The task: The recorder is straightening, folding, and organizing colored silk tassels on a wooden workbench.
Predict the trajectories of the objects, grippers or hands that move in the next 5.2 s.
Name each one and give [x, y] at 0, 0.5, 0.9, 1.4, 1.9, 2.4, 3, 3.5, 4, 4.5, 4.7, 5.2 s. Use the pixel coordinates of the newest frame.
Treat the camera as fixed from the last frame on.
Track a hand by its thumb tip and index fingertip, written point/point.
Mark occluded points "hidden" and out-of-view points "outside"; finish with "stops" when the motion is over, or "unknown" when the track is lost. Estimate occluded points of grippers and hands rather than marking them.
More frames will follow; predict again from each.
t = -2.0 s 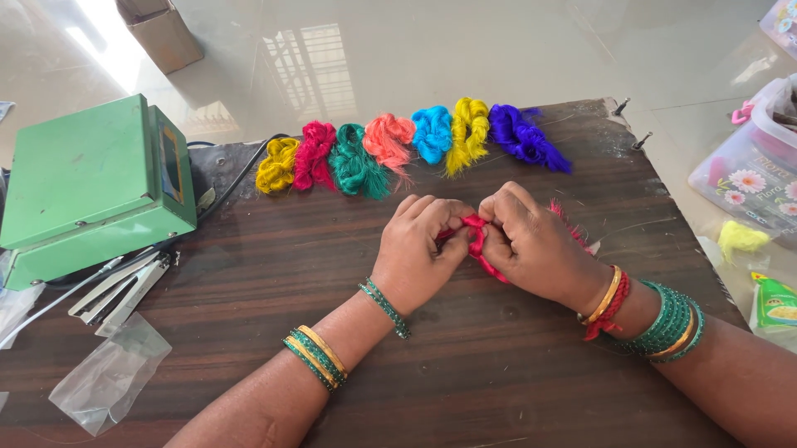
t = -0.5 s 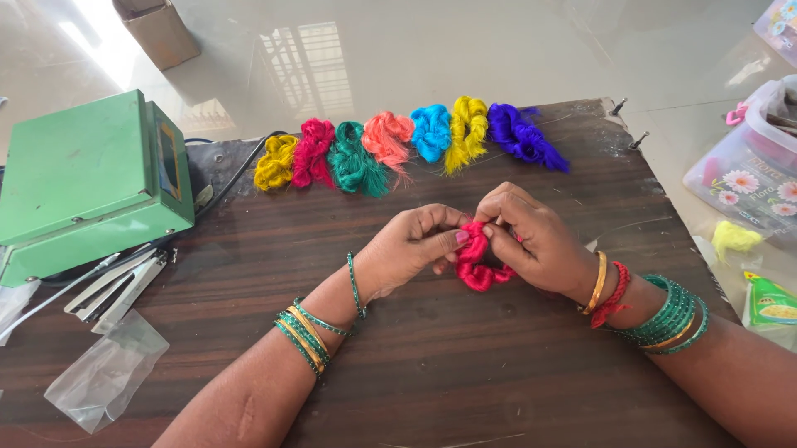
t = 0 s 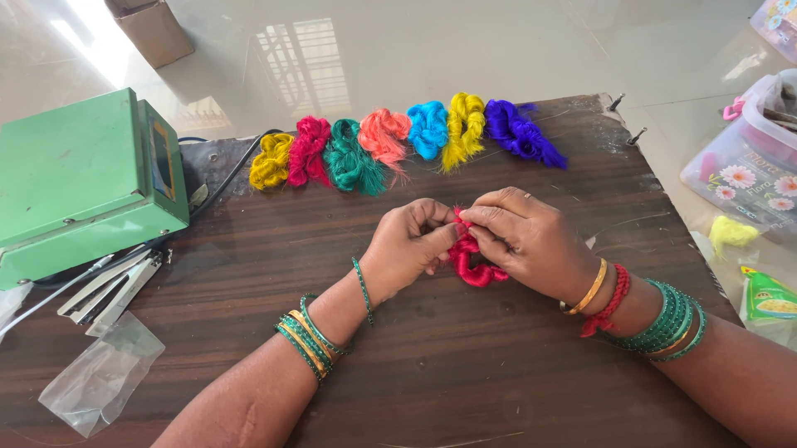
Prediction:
long red silk tassel: [471, 256] [474, 244] [477, 246] [476, 241] [487, 221] [450, 222] [456, 226] [464, 221] [457, 227] [468, 217] [471, 224] [474, 233]
left hand: [458, 228]/[457, 227] [454, 218]/[453, 218] [452, 218]/[452, 217] [451, 218]/[452, 216] [445, 221]/[452, 207] [415, 193]/[415, 178] [478, 251]/[469, 196] [461, 231]/[460, 217] [473, 245]/[465, 211] [456, 224]/[448, 209] [464, 232]/[459, 210] [459, 232]/[467, 216]
right hand: [475, 236]/[467, 216] [489, 223]/[481, 209] [491, 217]/[484, 207] [482, 227]/[471, 203] [510, 182]/[500, 166] [489, 238]/[473, 225] [499, 225]/[483, 220] [497, 221]/[475, 204] [484, 236]/[480, 219] [484, 231]/[482, 214] [483, 233]/[476, 215] [486, 235]/[473, 218]

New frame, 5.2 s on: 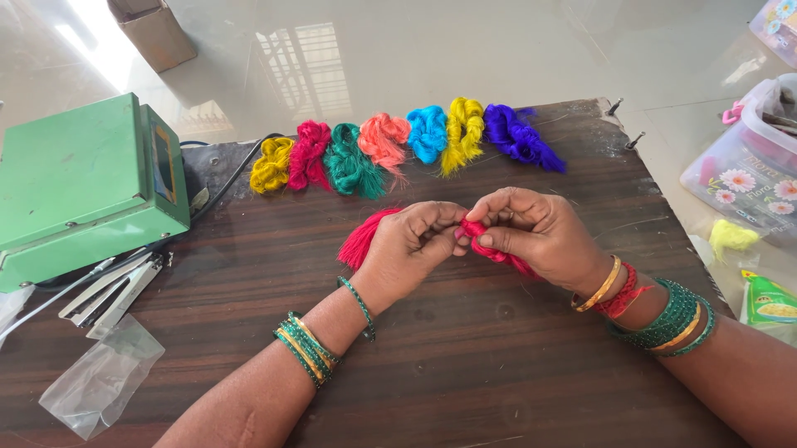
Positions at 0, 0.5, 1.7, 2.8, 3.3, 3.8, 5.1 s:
long red silk tassel: [473, 234] [462, 237] [458, 235] [467, 234] [464, 239] [465, 237] [477, 217]
left hand: [458, 233]/[466, 216] [455, 243]/[444, 237] [454, 235]/[454, 236] [466, 236]/[460, 230] [448, 235]/[457, 222] [452, 235]/[459, 224] [444, 219]/[448, 210]
right hand: [484, 236]/[472, 219] [480, 247]/[467, 229] [474, 249]/[467, 224] [481, 235]/[479, 222] [482, 228]/[474, 226] [485, 226]/[481, 223] [510, 202]/[507, 184]

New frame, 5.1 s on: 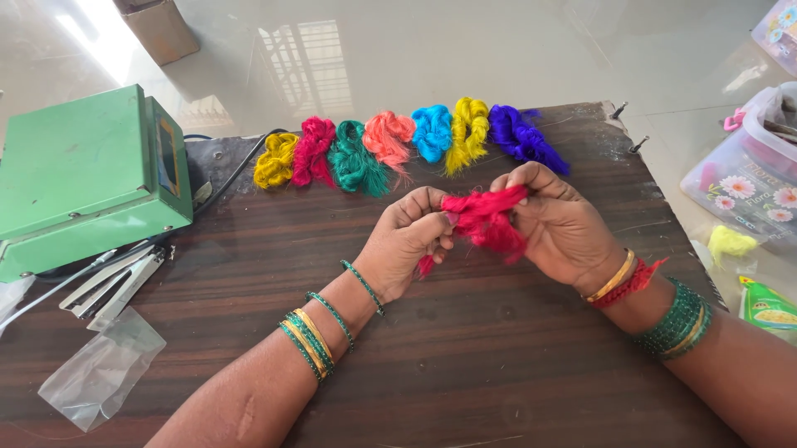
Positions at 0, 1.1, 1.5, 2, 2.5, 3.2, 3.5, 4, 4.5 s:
long red silk tassel: [482, 217] [512, 198] [515, 292] [496, 302] [483, 299] [504, 196] [538, 267] [419, 310] [458, 340]
left hand: [449, 217]/[453, 209] [432, 204]/[431, 191] [425, 199]/[420, 179] [469, 234]/[457, 217] [463, 221]/[464, 211] [312, 242]/[334, 181] [398, 281]/[414, 101] [371, 236]/[402, 228] [307, 329]/[301, 317]
right hand: [516, 202]/[514, 184] [557, 159]/[548, 158] [591, 270]/[555, 267] [480, 257]/[488, 223] [505, 244]/[497, 225] [715, 119]/[732, 89] [556, 197]/[503, 141] [439, 245]/[401, 214] [730, 255]/[692, 230]

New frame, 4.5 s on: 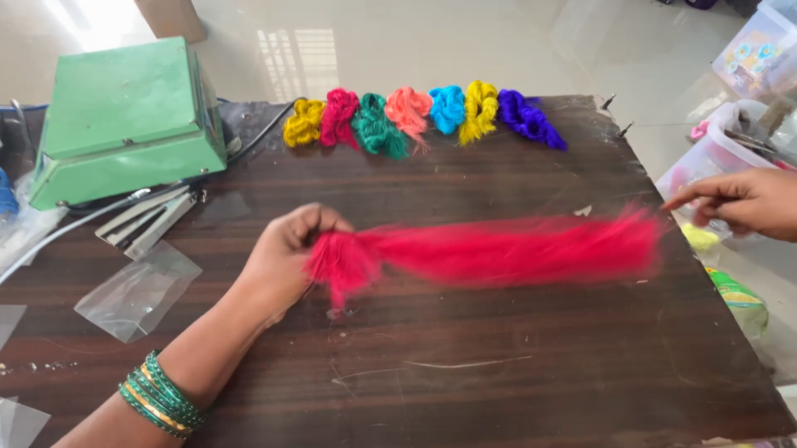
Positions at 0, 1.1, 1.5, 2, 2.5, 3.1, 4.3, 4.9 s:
long red silk tassel: [486, 253] [446, 244] [460, 233] [419, 246] [411, 272] [462, 315] [421, 301] [421, 301]
left hand: [352, 243]/[347, 232] [338, 238]/[323, 240] [329, 243]/[338, 237] [288, 206]/[302, 261] [298, 218]/[316, 276] [374, 365]/[367, 392] [342, 157]/[348, 109] [317, 100]/[317, 126]
right hand: [702, 216]/[671, 197] [633, 200]/[620, 168] [382, 273]/[350, 213] [644, 183]/[640, 172] [442, 301]/[404, 269] [502, 197]/[499, 183] [381, 101]/[378, 116] [376, 63]/[372, 82]

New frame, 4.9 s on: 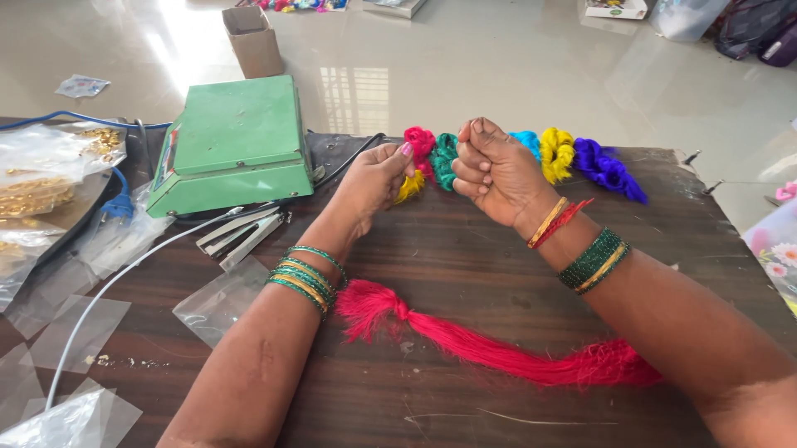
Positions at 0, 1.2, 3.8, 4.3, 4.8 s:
long red silk tassel: [492, 353] [492, 353] [492, 353] [492, 353] [526, 375]
mustard yellow silk bundle: [410, 185] hidden [397, 167] [402, 163] [402, 163]
left hand: [410, 148]/[407, 172] [422, 151]/[430, 151] [389, 163]/[389, 153] [375, 183]/[390, 124] [381, 327]/[387, 298]
right hand: [476, 121]/[470, 138] [469, 181]/[476, 201] unknown

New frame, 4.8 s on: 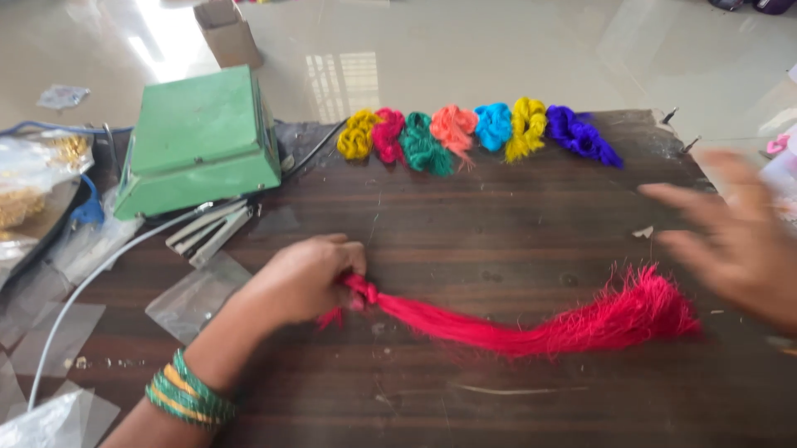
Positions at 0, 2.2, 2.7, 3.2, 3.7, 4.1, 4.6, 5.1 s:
long red silk tassel: [498, 339] [538, 295] [541, 298] [535, 293] [526, 290] [519, 291] [533, 294] [530, 295]
left hand: [354, 304]/[358, 275] [245, 403]/[257, 326] [440, 286]/[457, 230] [432, 279]/[436, 254] [446, 278]/[440, 256] [448, 280]/[443, 257] [444, 272]/[441, 250] [446, 269]/[439, 247]
right hand: [627, 242]/[619, 203] [576, 180]/[555, 173] [572, 188]/[557, 182] [551, 189]/[532, 185] [491, 247]/[479, 242] [481, 257]/[469, 253] [583, 169]/[573, 168] [565, 179]/[561, 180]

